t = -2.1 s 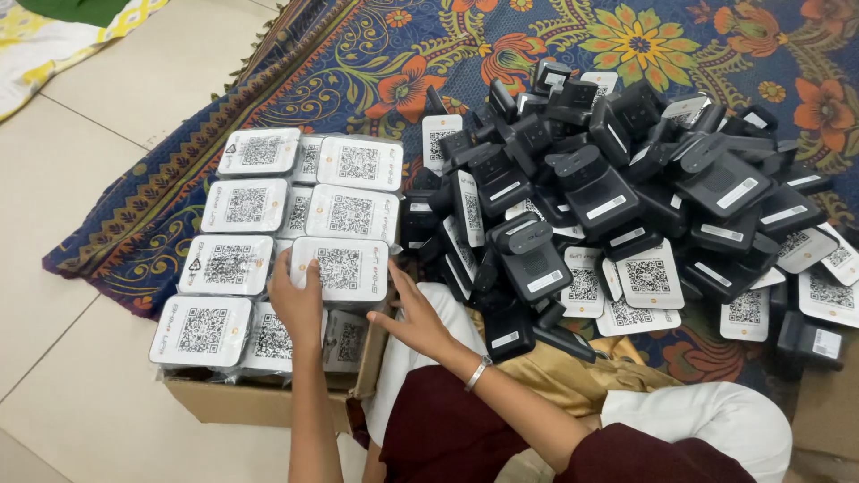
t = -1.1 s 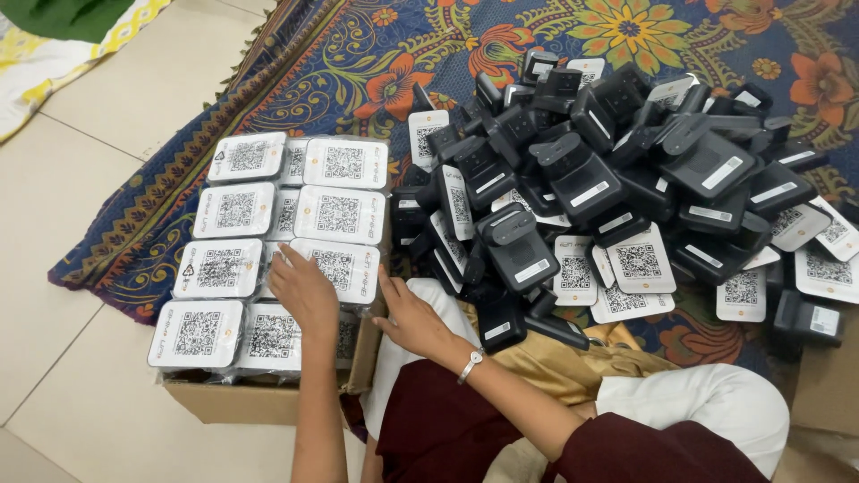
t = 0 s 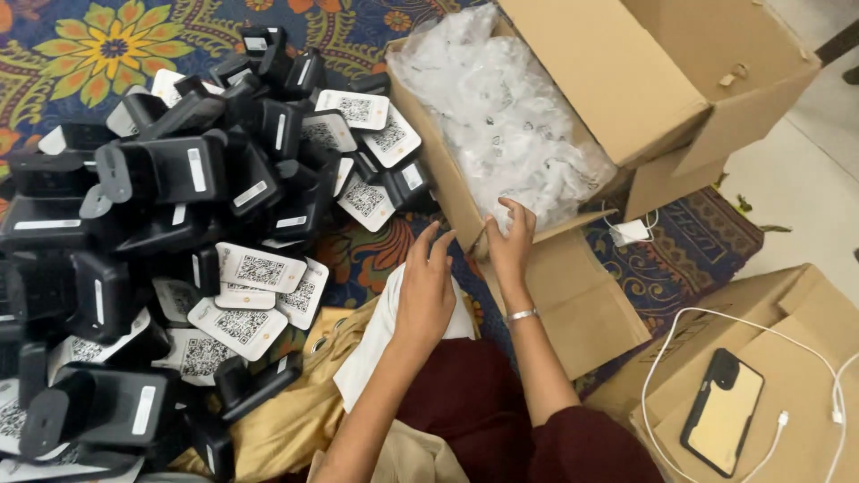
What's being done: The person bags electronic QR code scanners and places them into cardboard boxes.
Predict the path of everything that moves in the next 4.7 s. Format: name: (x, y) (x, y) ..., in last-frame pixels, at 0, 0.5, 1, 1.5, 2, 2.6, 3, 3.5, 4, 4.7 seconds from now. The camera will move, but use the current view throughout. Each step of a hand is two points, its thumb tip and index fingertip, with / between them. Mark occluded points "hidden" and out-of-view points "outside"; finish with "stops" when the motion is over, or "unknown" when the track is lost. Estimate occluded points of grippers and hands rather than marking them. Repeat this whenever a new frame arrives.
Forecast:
clear plastic bag: hidden hidden (340, 263) (294, 347) (282, 348) (339, 367) (297, 315) (325, 287) (341, 271) (325, 258)
left hand: (447, 260)/(450, 231) (437, 269)/(439, 241) (248, 330)/(285, 306) (246, 369)/(242, 349) (192, 411)/(208, 369) (277, 361)/(289, 363) (129, 304)/(139, 306) (180, 272)/(203, 271) (227, 300)/(248, 289) (217, 306)/(211, 290)
right hand: (489, 218)/(502, 199) (521, 204)/(541, 182) (401, 267)/(389, 267) (368, 306)/(366, 299) (353, 306)/(358, 298) (369, 299)/(372, 289) (400, 279)/(400, 280) (414, 279)/(405, 241) (422, 278)/(410, 255) (423, 270)/(392, 258)

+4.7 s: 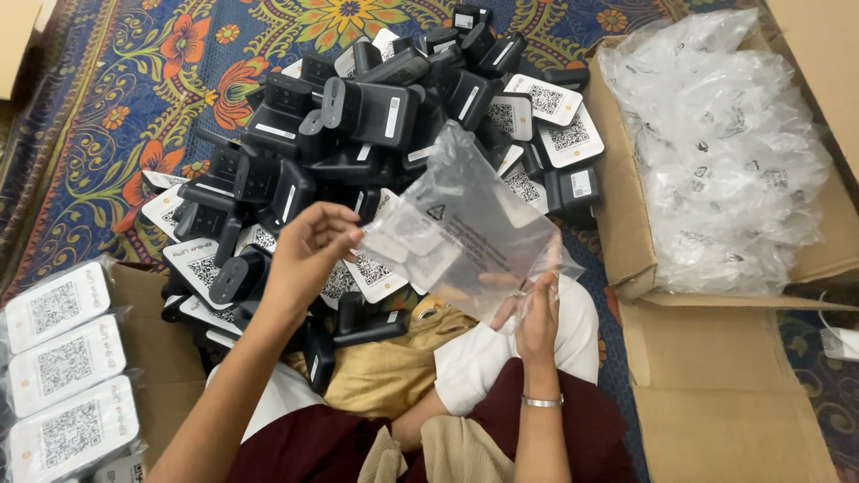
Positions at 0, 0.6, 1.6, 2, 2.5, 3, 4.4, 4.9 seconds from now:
clear plastic bag: (463, 231) (429, 281) (359, 266) (359, 271) (358, 265) (450, 286) (425, 299) (413, 322)
black scanner with white QR code face: (370, 325) hidden (397, 314) (404, 314) (516, 284) (499, 286) (416, 308) (415, 335)
left hand: (366, 241)/(365, 226) (474, 303)/(442, 259) (323, 255)/(332, 243) (340, 259)/(329, 251) (330, 259)/(337, 238) (429, 276)/(454, 241) (471, 353)/(497, 286) (362, 329)/(385, 285)
right hand: (552, 275)/(520, 252) (520, 300)/(456, 304) (413, 322)/(409, 289) (410, 323)/(402, 298) (566, 263)/(544, 257) (553, 267)/(526, 253) (462, 310)/(463, 288) (430, 303)/(418, 300)

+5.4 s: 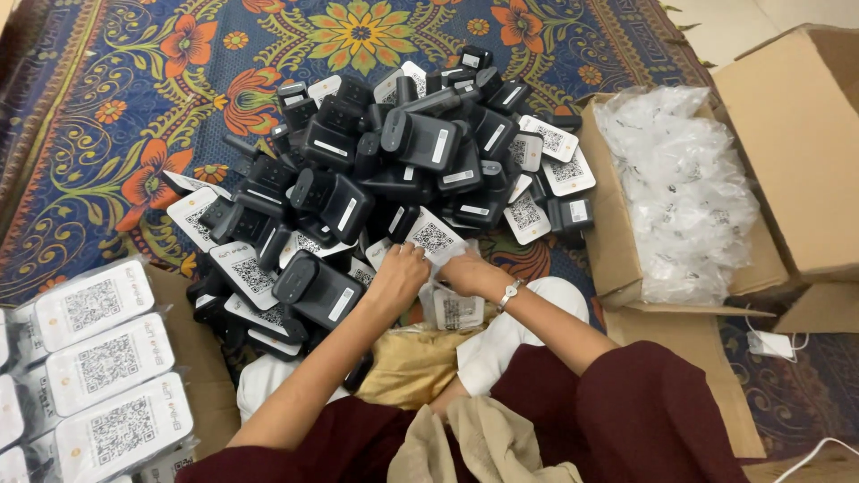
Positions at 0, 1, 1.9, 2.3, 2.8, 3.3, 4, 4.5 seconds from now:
clear plastic bag: (452, 295) (448, 287) (455, 290) (459, 300) (417, 293) (202, 424) (168, 474) (184, 476)
black scanner with white QR code face: (456, 309) (453, 307) (455, 300) (459, 305) (417, 293) (202, 424) (168, 474) (184, 476)
left hand: (417, 276)/(421, 270) (408, 289)/(386, 236) (443, 255)/(435, 242) (463, 286)/(456, 269) (378, 274)/(384, 281) (144, 430)/(167, 431) (109, 482)/outside (131, 468)/(110, 479)
right hand: (455, 282)/(440, 283) (477, 292)/(497, 232) (455, 254)/(450, 252) (469, 266)/(468, 268) (455, 290)/(462, 263) (244, 463)/(231, 347) outside/(192, 414) outside/(219, 415)

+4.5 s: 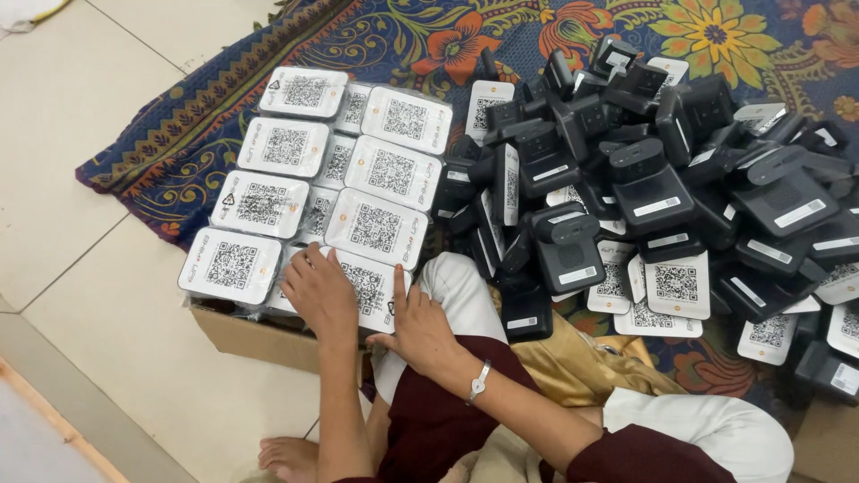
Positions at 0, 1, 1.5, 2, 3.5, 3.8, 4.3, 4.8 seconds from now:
clear plastic bag: hidden hidden hidden outside (731, 321) (733, 350) (770, 359) (752, 362)
left hand: (332, 254)/(315, 249) (703, 300)/(720, 266) (855, 424)/outside (767, 351)/(764, 316) (678, 260)/(672, 256) (674, 268)/(668, 272) (673, 303)/(690, 270) (652, 298)/(692, 248)
right hand: (369, 342)/(405, 265) (694, 313)/(724, 279) outside outside (819, 402)/(801, 393) (808, 420)/(741, 374) (854, 444)/(850, 376) outside/(856, 384)

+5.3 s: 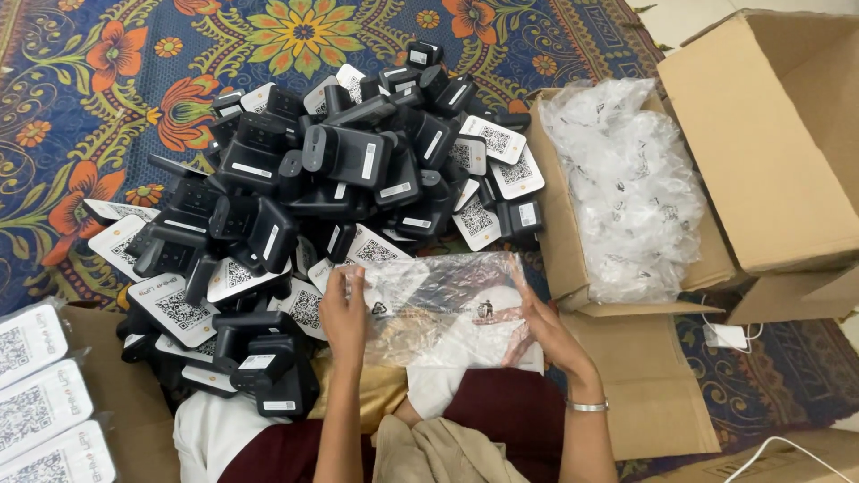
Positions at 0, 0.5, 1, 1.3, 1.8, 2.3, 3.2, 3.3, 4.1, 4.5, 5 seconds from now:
clear plastic bag: (446, 311) (444, 301) (423, 299) (368, 300) (350, 302) (406, 309) (424, 315) (424, 318) (404, 310) (427, 312) (438, 295)
black scanner with white QR code face: (374, 252) (374, 252) (374, 252) (398, 255) (434, 264) (456, 310) (404, 316) (401, 322) (401, 330) (416, 330) (435, 308)
left hand: (360, 270)/(361, 279) (498, 310)/(476, 296) (386, 286)/(378, 282) (328, 302)/(331, 292) (330, 304)/(327, 294) (388, 288)/(400, 268) (448, 326)/(467, 285) (435, 316)/(450, 278) (368, 297)/(393, 279) (395, 302)/(382, 295) (405, 306)/(385, 299)
right hand: (523, 301)/(515, 267) (505, 312)/(480, 265) (493, 269)/(474, 266) (415, 270)/(427, 246) (469, 270)/(466, 264) (508, 274)/(480, 274) (440, 320)/(443, 308) (443, 317)/(441, 310) (419, 308)/(403, 300) (457, 330)/(468, 314) (474, 288)/(483, 280)

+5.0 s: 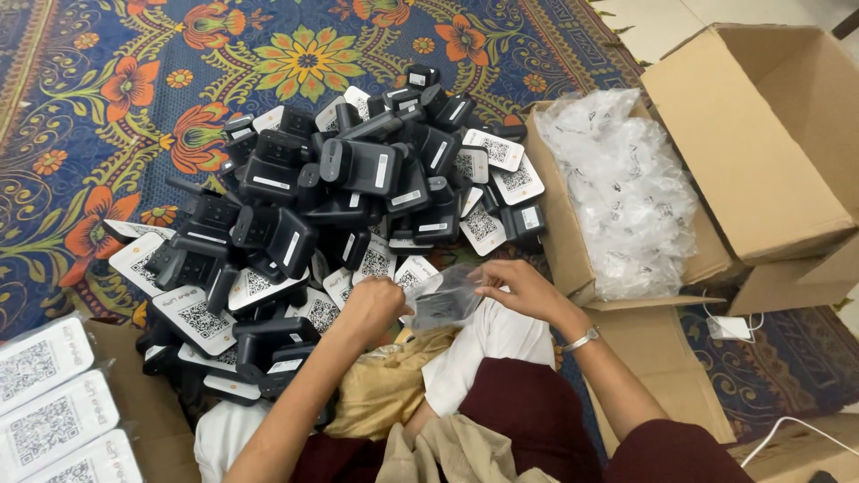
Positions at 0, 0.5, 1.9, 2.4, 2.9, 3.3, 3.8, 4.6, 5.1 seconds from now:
clear plastic bag: (440, 301) (429, 299) (430, 318) (373, 348) (186, 449) outside outside outside hidden
black scanner with white QR code face: (438, 311) (431, 312) (430, 322) (371, 349) (189, 446) outside outside outside hidden
left hand: (408, 314)/(389, 307) (399, 324)/(384, 246) (452, 325)/(435, 306) (367, 292)/(368, 301) (117, 445)/(101, 431) outside outside outside (366, 276)/(361, 256)
right hand: (475, 291)/(482, 284) (468, 279)/(465, 273) (436, 295)/(436, 290) (388, 337)/(385, 300) (211, 410)/(211, 408) outside outside outside (372, 282)/(364, 264)

